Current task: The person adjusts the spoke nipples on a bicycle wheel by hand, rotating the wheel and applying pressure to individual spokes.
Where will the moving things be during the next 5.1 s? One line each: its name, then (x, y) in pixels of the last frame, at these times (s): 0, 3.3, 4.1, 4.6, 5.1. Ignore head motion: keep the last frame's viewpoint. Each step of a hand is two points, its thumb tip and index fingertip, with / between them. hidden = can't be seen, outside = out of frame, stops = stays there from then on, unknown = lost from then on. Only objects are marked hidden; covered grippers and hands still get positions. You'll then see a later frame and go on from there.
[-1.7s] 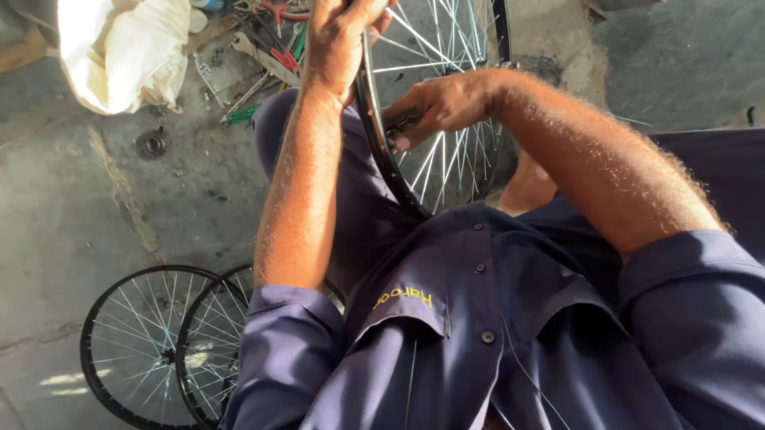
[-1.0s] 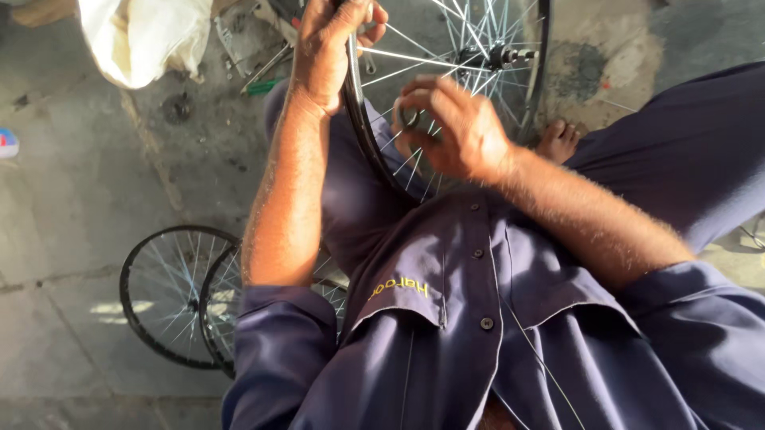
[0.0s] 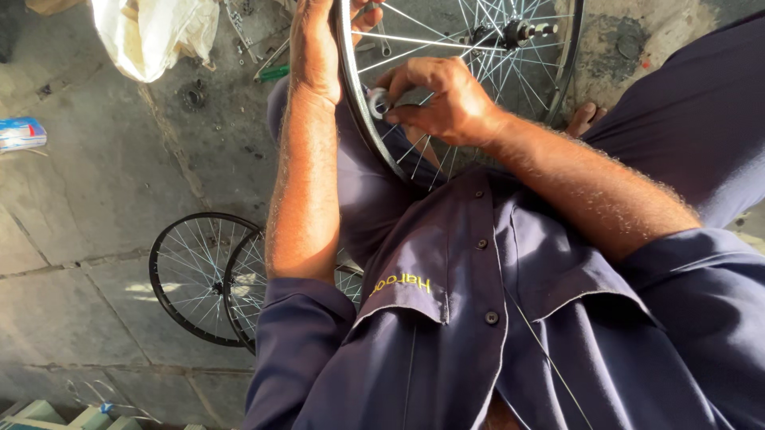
black-rimmed spoked bicycle wheel: (482, 38) (483, 19) (483, 33) (489, 19) (481, 9)
small round metal spoke wrench: (379, 104) (378, 83) (378, 99) (394, 105) (399, 120)
left hand: outside outside outside outside (365, 15)/outside
right hand: (388, 113)/(383, 97) (385, 108)/(384, 78) (386, 108)/(377, 87) (405, 118)/(389, 91) (405, 127)/(394, 107)

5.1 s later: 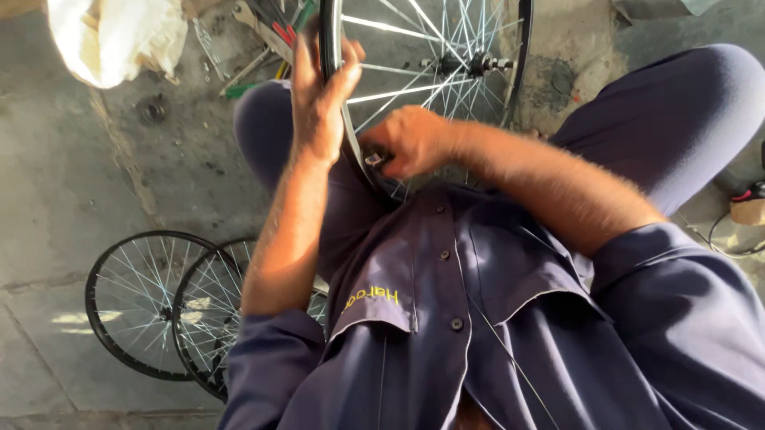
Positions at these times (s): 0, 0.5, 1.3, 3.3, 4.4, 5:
small round metal spoke wrench: (375, 156) (377, 163) (366, 141) (364, 137) (362, 132) (356, 134)
left hand: (351, 63)/(329, 14) (348, 29)/(349, 35) (345, 46)/(348, 51) (344, 54)/(338, 70) unknown
right hand: (381, 163)/(370, 145) (380, 173)/(370, 161) (374, 149)/(358, 122) (376, 135)/(371, 122) (373, 150)/(369, 120) (362, 147)/(357, 126)

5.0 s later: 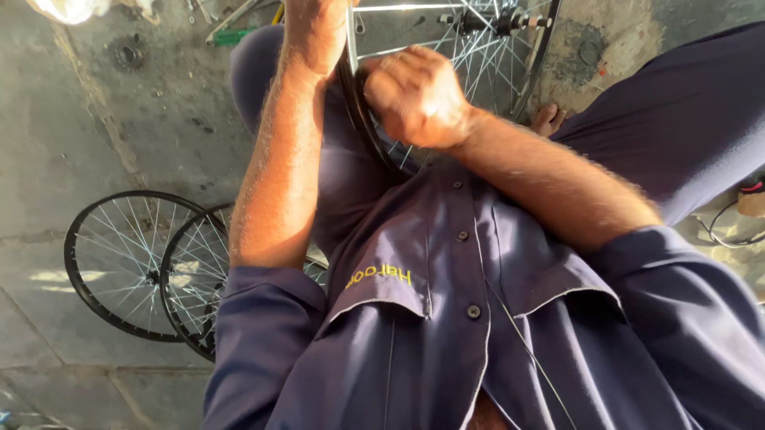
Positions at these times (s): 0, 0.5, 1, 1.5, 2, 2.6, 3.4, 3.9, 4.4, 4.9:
small round metal spoke wrench: (366, 91) (379, 99) (369, 91) (374, 82) (376, 87) (379, 91) (377, 75) stops
left hand: outside/(358, 4) outside/(359, 1) outside outside outside outside outside outside unknown
right hand: (372, 107)/(368, 81) (378, 106)/(375, 81) (374, 105)/(370, 81) (381, 108)/(365, 75) (380, 115)/(371, 87) (377, 101)/(374, 85) (373, 83)/(375, 61) (375, 98)/(378, 69) (374, 95)/(370, 61) (385, 99)/(381, 66)

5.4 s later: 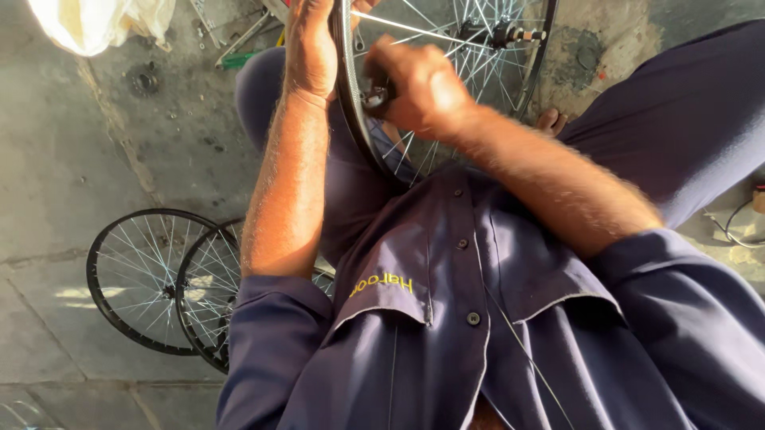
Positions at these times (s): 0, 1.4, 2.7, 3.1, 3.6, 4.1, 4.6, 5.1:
small round metal spoke wrench: (377, 97) (371, 101) (374, 98) (368, 93) (398, 128) (372, 106) (380, 108) (383, 109)
left hand: outside outside/(355, 7) outside outside outside outside outside outside
right hand: (377, 107)/(369, 74) (381, 106)/(376, 79) (377, 115)/(372, 83) (372, 116)/(355, 88) (402, 143)/(396, 127) (377, 112)/(373, 96) (378, 121)/(372, 91) (384, 124)/(368, 85)

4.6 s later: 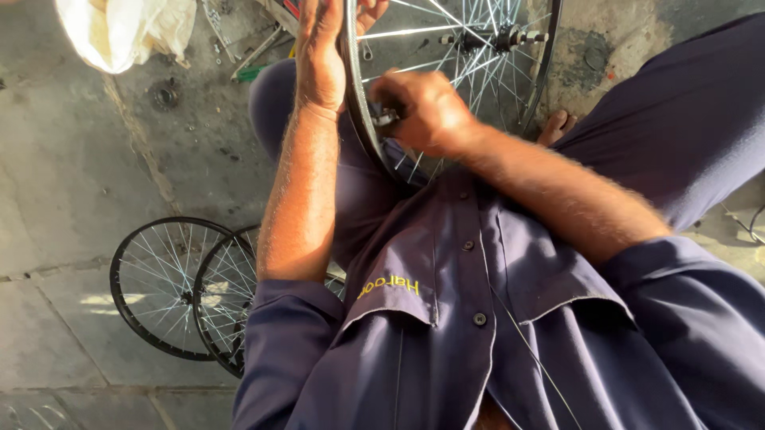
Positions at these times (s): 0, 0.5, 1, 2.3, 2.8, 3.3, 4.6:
left hand: outside outside (322, 3)/(345, 10) outside outside outside unknown

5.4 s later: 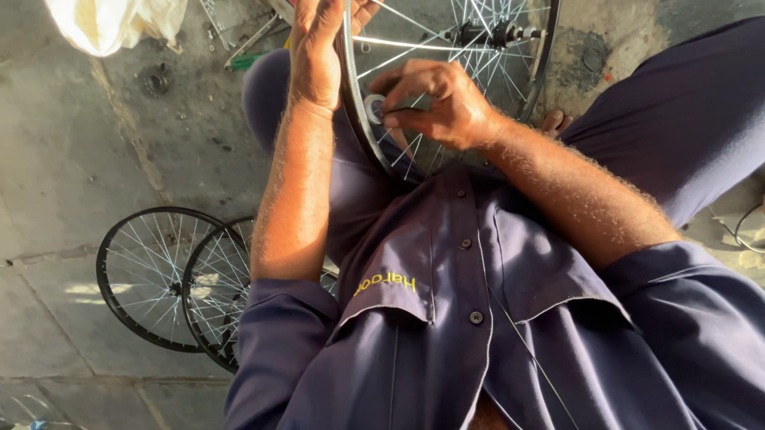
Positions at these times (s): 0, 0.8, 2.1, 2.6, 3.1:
left hand: outside outside outside/(351, 8) outside/(352, 2) outside
right hand: (378, 115)/(378, 101) (383, 130)/(374, 98) (381, 130)/(377, 92) (379, 124)/(378, 92) (388, 126)/(380, 91)

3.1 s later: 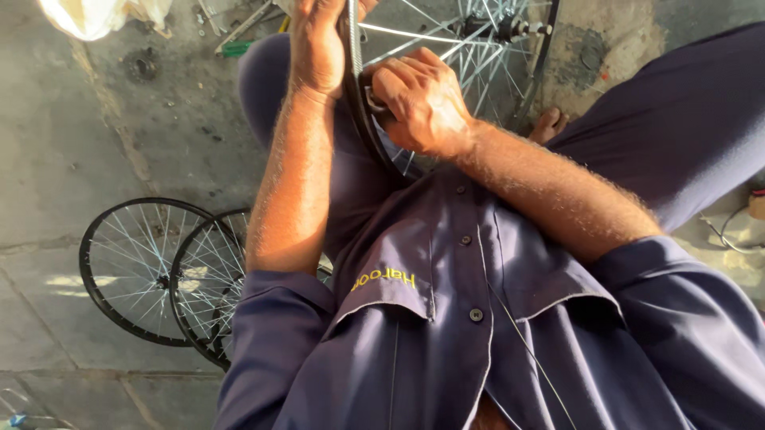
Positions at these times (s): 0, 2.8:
small round metal spoke wrench: (374, 98) (383, 116)
right hand: (388, 117)/(381, 80) (382, 126)/(377, 96)

